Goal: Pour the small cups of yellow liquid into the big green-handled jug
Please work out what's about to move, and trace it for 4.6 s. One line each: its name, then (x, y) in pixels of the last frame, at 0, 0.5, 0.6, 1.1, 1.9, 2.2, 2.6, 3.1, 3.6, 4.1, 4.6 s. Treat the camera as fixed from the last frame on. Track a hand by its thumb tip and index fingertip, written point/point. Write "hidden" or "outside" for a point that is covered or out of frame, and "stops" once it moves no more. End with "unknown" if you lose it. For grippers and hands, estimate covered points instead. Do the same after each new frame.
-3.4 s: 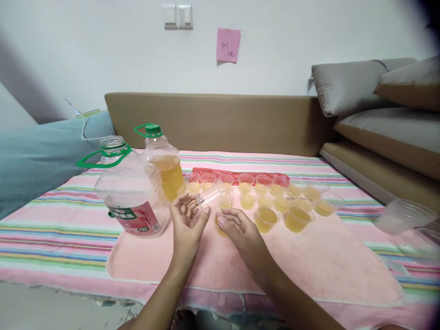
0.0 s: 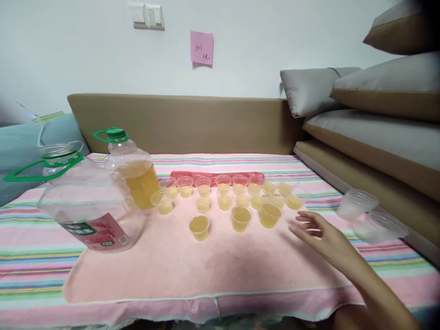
big clear jug with green handle: (91, 204) (91, 204) (91, 204) (85, 203) (120, 230) (138, 232) (140, 228) (148, 221) stops
small clear plastic cup: (270, 214) (270, 214) (270, 214) (272, 218) (279, 210) (239, 194) (188, 170) (172, 162) (168, 162) (168, 158) (164, 155)
right hand: (292, 226)/(297, 217) (266, 217)/(274, 209) (266, 216)/(274, 207) (268, 216)/(275, 206) (278, 211)/(283, 192) (238, 188)/(241, 173) (185, 163)/(189, 151) (165, 161)/(174, 148) (162, 164)/(168, 148) (161, 166)/(168, 144) (159, 166)/(163, 142)

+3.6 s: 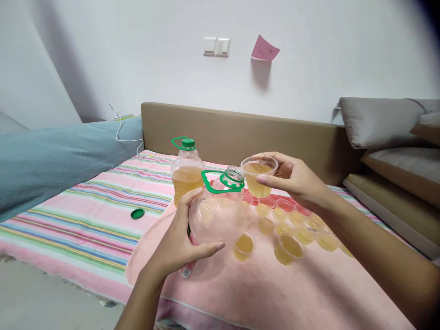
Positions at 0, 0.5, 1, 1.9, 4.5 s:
big clear jug with green handle: (217, 225) (217, 225) (216, 225) (212, 226) (208, 228)
small clear plastic cup: (259, 177) (260, 174) (259, 171) (253, 165) (242, 160)
left hand: (221, 242)/(201, 193) (221, 243)/(200, 192) (220, 242)/(199, 193) (216, 245)/(196, 195) (211, 248)/(190, 199)
right hand: (254, 179)/(250, 162) (254, 180)/(250, 158) (252, 180)/(248, 157) (248, 180)/(242, 159) (234, 179)/(231, 162)

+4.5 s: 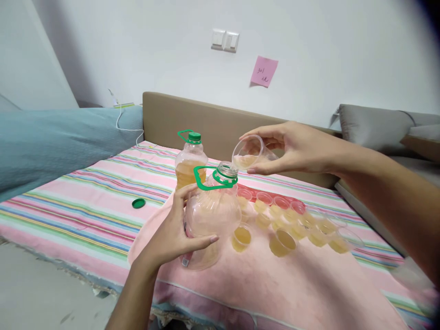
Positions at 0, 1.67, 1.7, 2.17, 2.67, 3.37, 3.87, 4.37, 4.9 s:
big clear jug with green handle: (212, 218) (212, 218) (211, 218) (211, 218) (211, 218) (209, 218) (207, 218) (207, 211) (208, 210)
small clear plastic cup: (253, 154) hidden hidden (239, 146) (232, 141) (229, 138) (229, 139) (227, 137) (221, 137)
left hand: (215, 236)/(196, 189) (214, 234)/(195, 189) (214, 234)/(196, 189) (214, 234)/(196, 187) (214, 231)/(196, 187) (213, 232)/(195, 188) (214, 231)/(193, 183) (211, 223)/(192, 177) (224, 147)/(208, 120)

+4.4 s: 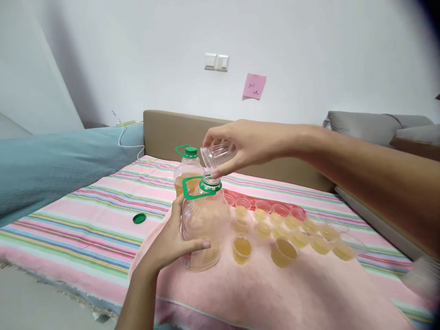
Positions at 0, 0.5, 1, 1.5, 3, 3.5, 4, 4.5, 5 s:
left hand: (209, 236)/(190, 191) (214, 165)/(201, 140) (215, 164)/(196, 132) (212, 165)/(191, 134) (209, 163)/(194, 134) (207, 165)/(192, 137) (207, 165)/(192, 135) (204, 166)/(191, 136) (210, 165)/(192, 129)
right hand: (213, 178)/(206, 154) (211, 175)/(201, 147) (213, 176)/(201, 142) (277, 113)/(257, 113) unknown

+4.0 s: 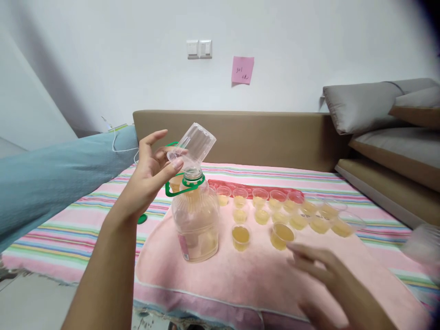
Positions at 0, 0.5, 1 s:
right hand: (298, 276)/(286, 244) (221, 103)/(208, 126) (189, 166)/(183, 135)

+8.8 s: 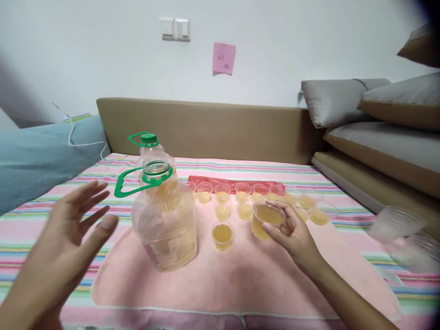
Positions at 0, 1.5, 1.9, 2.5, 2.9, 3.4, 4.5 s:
big clear jug with green handle: (165, 218) (173, 219) stops
small clear plastic cup: (266, 220) (189, 158) (187, 158) (182, 153) (179, 153) (180, 152) (178, 149)
right hand: (262, 222)/(268, 204) (177, 160)/(190, 144) (177, 165)/(189, 145) (175, 168)/(182, 143) (173, 169)/(180, 144) (174, 169)/(179, 143) (173, 171)/(174, 141)

